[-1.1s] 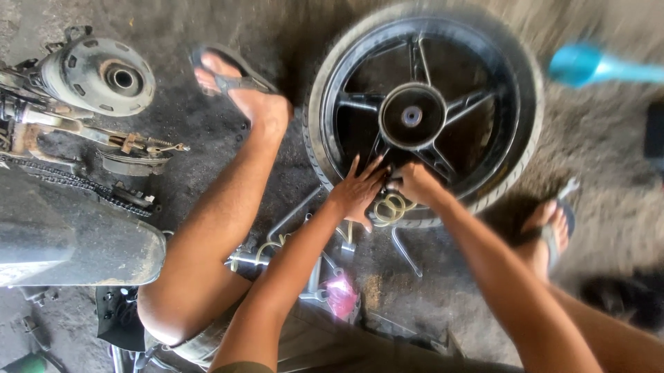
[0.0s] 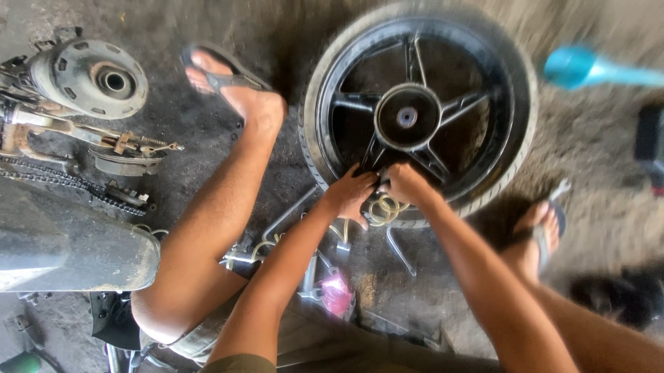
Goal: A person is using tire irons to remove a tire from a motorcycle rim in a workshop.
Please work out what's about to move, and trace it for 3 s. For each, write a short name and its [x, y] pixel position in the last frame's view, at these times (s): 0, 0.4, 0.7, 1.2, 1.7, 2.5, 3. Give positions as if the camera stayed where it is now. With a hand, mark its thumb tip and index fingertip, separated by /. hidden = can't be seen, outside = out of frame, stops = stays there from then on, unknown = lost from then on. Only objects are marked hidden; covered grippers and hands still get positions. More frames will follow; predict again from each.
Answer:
yellow coiled air hose with metal nozzle: [385, 207] [390, 214] [358, 249] [347, 273] [336, 269] [336, 269] hidden
left hand: [367, 230]/[374, 191] [375, 192]/[371, 189] [380, 187]/[376, 181] [359, 179]/[353, 177] [308, 222]/[298, 210] [353, 195]/[326, 187] [344, 193]/[315, 186]
right hand: [383, 191]/[384, 186] [401, 180]/[408, 187] [359, 250]/[360, 247] [361, 273]/[355, 256] [358, 269]/[352, 252] [378, 195]/[374, 192] [376, 193]/[376, 192]

